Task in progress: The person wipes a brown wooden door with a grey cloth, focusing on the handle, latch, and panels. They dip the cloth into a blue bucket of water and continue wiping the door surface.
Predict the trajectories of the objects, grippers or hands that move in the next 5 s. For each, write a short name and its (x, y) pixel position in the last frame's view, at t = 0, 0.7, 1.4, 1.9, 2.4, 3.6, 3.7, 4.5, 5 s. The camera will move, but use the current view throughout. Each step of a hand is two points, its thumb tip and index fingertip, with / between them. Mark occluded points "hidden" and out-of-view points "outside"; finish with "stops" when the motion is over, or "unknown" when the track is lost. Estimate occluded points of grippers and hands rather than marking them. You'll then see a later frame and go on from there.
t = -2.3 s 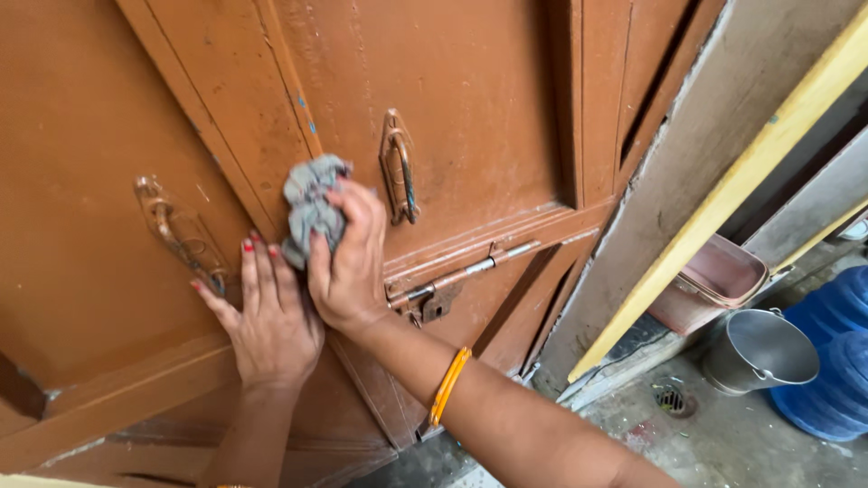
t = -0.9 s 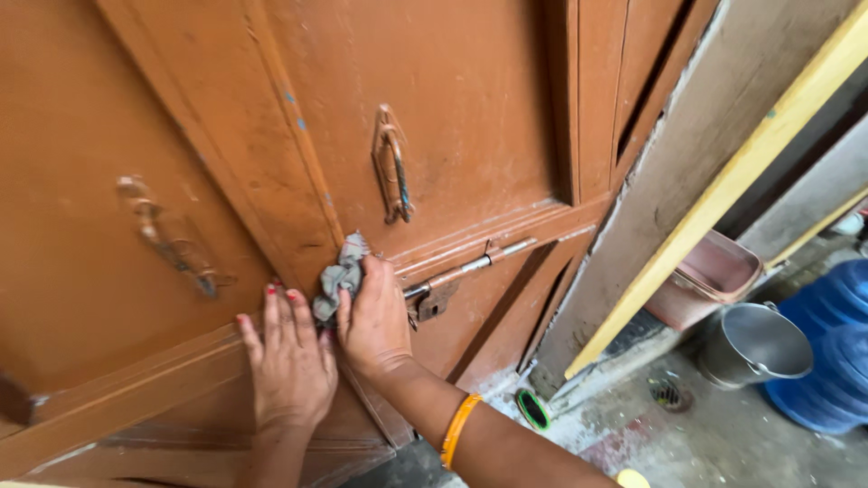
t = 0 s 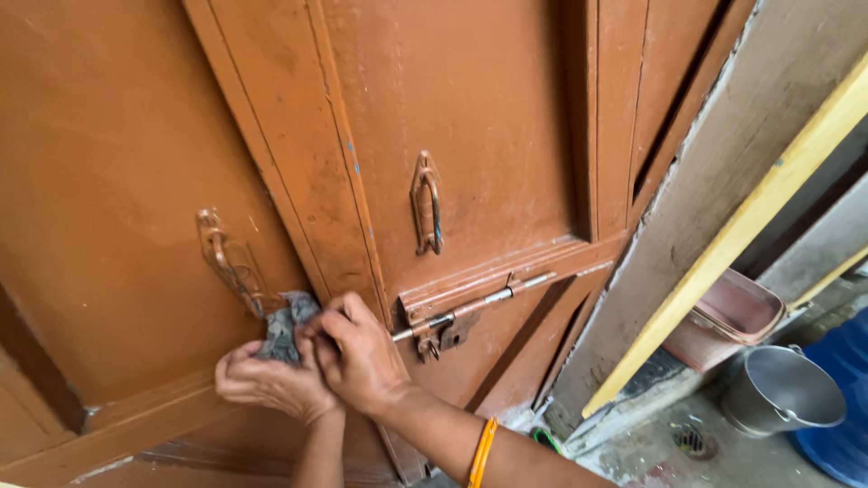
grey cloth: (289, 329) (302, 291) (282, 259) (221, 199) (183, 136) (43, 30) outside outside outside
left hand: (293, 321)/(259, 342) (316, 308)/(304, 296) (283, 261)/(272, 254) (235, 236)/(233, 213) (200, 196)/(185, 156) (70, 73)/(1, 4) outside outside outside
right hand: (319, 333)/(313, 324) (350, 243)/(379, 222) (332, 227)/(381, 214) (276, 180)/(370, 159) (286, 153)/(365, 166) (185, 24)/outside (189, 25)/outside outside outside

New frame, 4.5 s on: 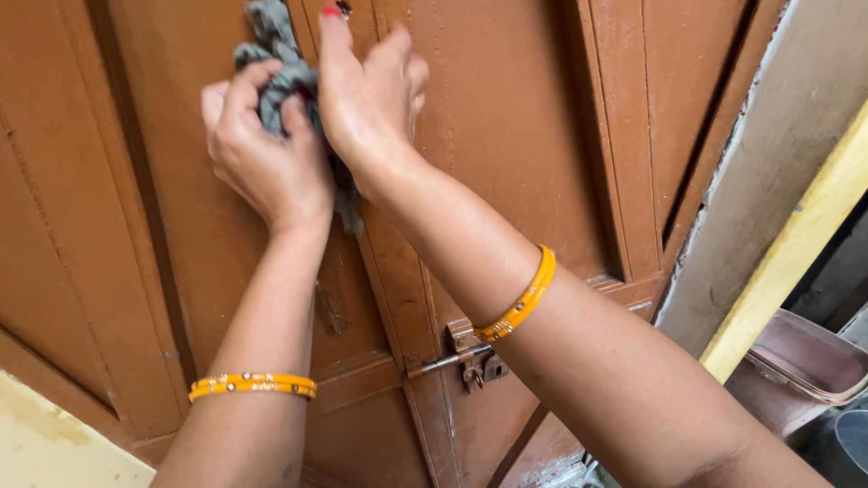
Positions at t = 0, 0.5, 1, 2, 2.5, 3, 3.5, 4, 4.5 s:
grey cloth: (285, 79) (280, 101) (284, 16) outside outside outside outside outside outside
left hand: (289, 115)/(275, 83) (297, 118)/(275, 106) (296, 32)/(272, 14) outside outside outside outside outside outside
right hand: (329, 28)/(405, 37) (327, 71)/(390, 26) outside (366, 37)/(422, 28) outside outside outside outside outside

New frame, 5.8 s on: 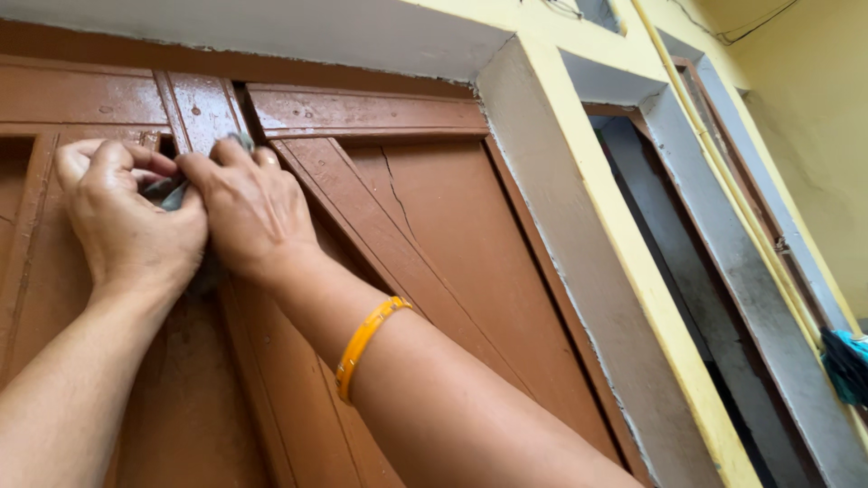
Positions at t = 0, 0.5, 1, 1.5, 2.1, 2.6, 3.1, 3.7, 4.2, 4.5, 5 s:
grey cloth: (183, 192) (215, 175) (252, 171) (236, 109) (275, 131) (276, 208) (267, 180) (281, 194) (266, 235) (286, 259) (379, 323)
left hand: (182, 177)/(162, 177) (211, 200)/(199, 191) (222, 194)/(196, 167) (244, 190)/(191, 139) (271, 187)/(238, 155) (273, 205)/(239, 167) (266, 200)/(239, 174) (293, 275)/(267, 257) (213, 240)/(222, 228) (232, 227)/(268, 204) (350, 288)/(381, 286)
right hand: (204, 202)/(184, 163) (221, 199)/(193, 148) (253, 181)/(229, 130) (213, 139)/(191, 104) (273, 162)/(250, 119) (284, 203)/(271, 169) (256, 200)/(258, 149) (281, 218)/(284, 162) (265, 257)/(269, 204) (279, 258)/(265, 216) (375, 283)/(353, 304)

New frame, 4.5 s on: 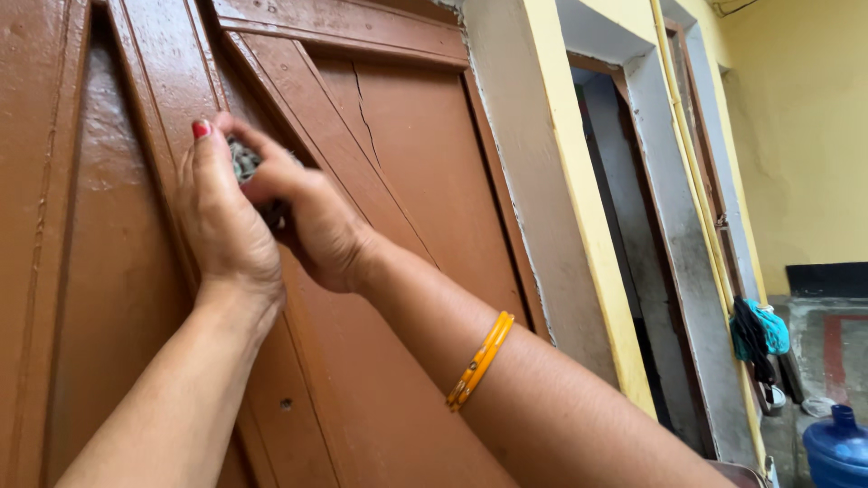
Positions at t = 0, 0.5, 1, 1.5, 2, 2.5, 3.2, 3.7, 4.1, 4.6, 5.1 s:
grey cloth: (251, 174) (344, 248) (391, 350) outside outside outside outside outside outside outside outside
left hand: (195, 129)/(232, 112) (319, 209)/(348, 213) (389, 341)/(368, 332) outside/(438, 438) outside outside outside outside outside outside outside
right hand: (246, 170)/(227, 125) (344, 207)/(318, 227) (417, 331)/(406, 325) outside/(459, 444) outside outside outside outside outside outside outside

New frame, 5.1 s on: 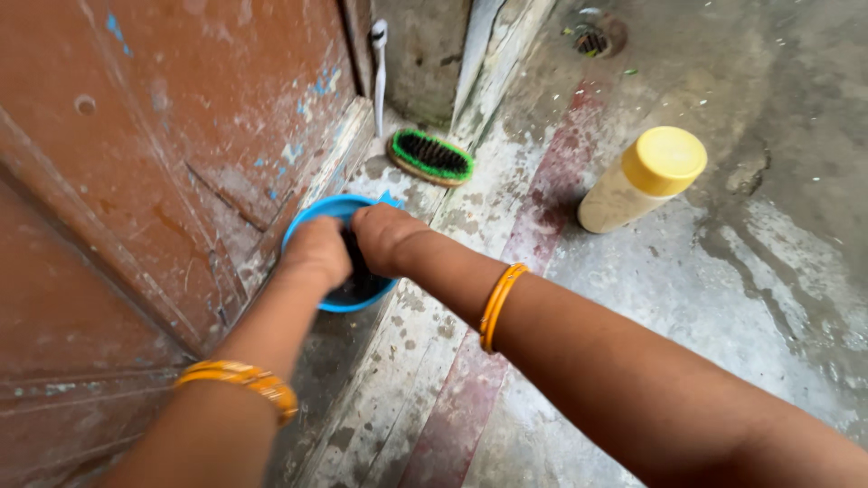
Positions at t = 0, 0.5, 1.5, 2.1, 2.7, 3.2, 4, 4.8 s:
grey cloth: (353, 258) (359, 204) (355, 168) (351, 249) (334, 257) (352, 269) (357, 212) (333, 236)
small blue bucket with spout: (342, 252) (297, 293) (301, 271) (359, 291) (351, 297) stops
left hand: (338, 246)/(340, 240) (334, 158)/(333, 144) (306, 54)/(292, 48) (343, 268)/(336, 258) (339, 267)/(341, 259) (336, 270)/(344, 258) (338, 246)/(321, 219) (344, 284)/(343, 230)
right hand: (370, 249)/(363, 239) (378, 270)/(356, 228) (359, 233)/(364, 219) (358, 254)/(346, 241) (352, 250)/(331, 231) (372, 277)/(368, 270) (403, 187)/(401, 144) (361, 254)/(336, 213)

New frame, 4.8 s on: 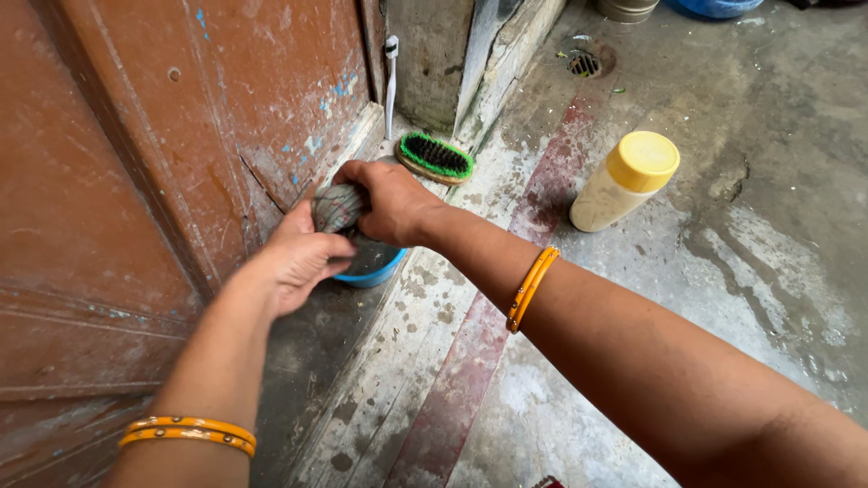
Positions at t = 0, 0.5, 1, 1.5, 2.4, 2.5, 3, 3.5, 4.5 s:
grey cloth: (339, 207) (328, 194) (320, 203) (321, 196) (332, 193) (331, 198) (330, 121) outside hidden
left hand: (351, 250)/(347, 203) (365, 233)/(356, 194) (364, 231)/(353, 189) (348, 216)/(317, 177) (319, 178)/(322, 174) (322, 196)/(323, 175) (337, 121)/(319, 96) unknown
right hand: (365, 223)/(341, 186) (347, 206)/(325, 167) (340, 211)/(310, 169) (344, 189)/(329, 168) (358, 194)/(353, 188) (363, 204)/(355, 182) (370, 122)/(364, 122) outside unknown

